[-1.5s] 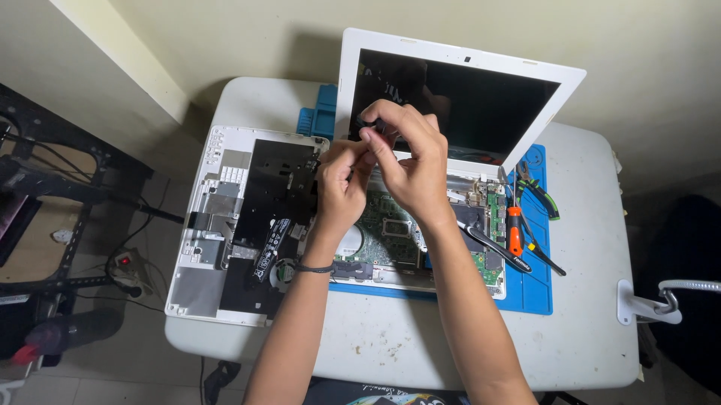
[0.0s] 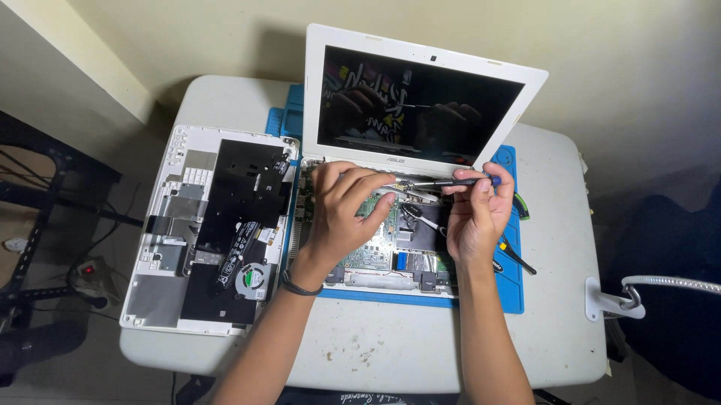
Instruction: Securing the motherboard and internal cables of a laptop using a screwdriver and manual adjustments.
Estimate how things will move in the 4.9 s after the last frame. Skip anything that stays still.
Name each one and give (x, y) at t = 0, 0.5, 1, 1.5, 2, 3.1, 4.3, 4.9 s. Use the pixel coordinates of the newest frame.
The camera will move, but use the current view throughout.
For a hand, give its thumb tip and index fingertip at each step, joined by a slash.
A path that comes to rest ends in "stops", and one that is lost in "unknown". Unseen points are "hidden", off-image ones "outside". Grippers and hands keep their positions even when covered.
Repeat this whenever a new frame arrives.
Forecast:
black precision screwdriver with blue cap: (451, 182) (448, 185) (443, 189) (456, 183) (458, 187) (471, 189) (455, 220) (434, 221)
left hand: (393, 197)/(395, 180) (395, 193)/(394, 181) (379, 185)/(382, 183) (354, 172)/(357, 171) (359, 176)/(360, 172) (373, 178)/(374, 174) (373, 196)/(387, 191) (369, 193)/(380, 190)
right hand: (489, 182)/(491, 169) (482, 181)/(480, 175) (474, 186)/(475, 181) (498, 188)/(496, 183) (509, 192)/(503, 186) (518, 192)/(518, 186) (510, 207)/(501, 191) (471, 216)/(466, 202)

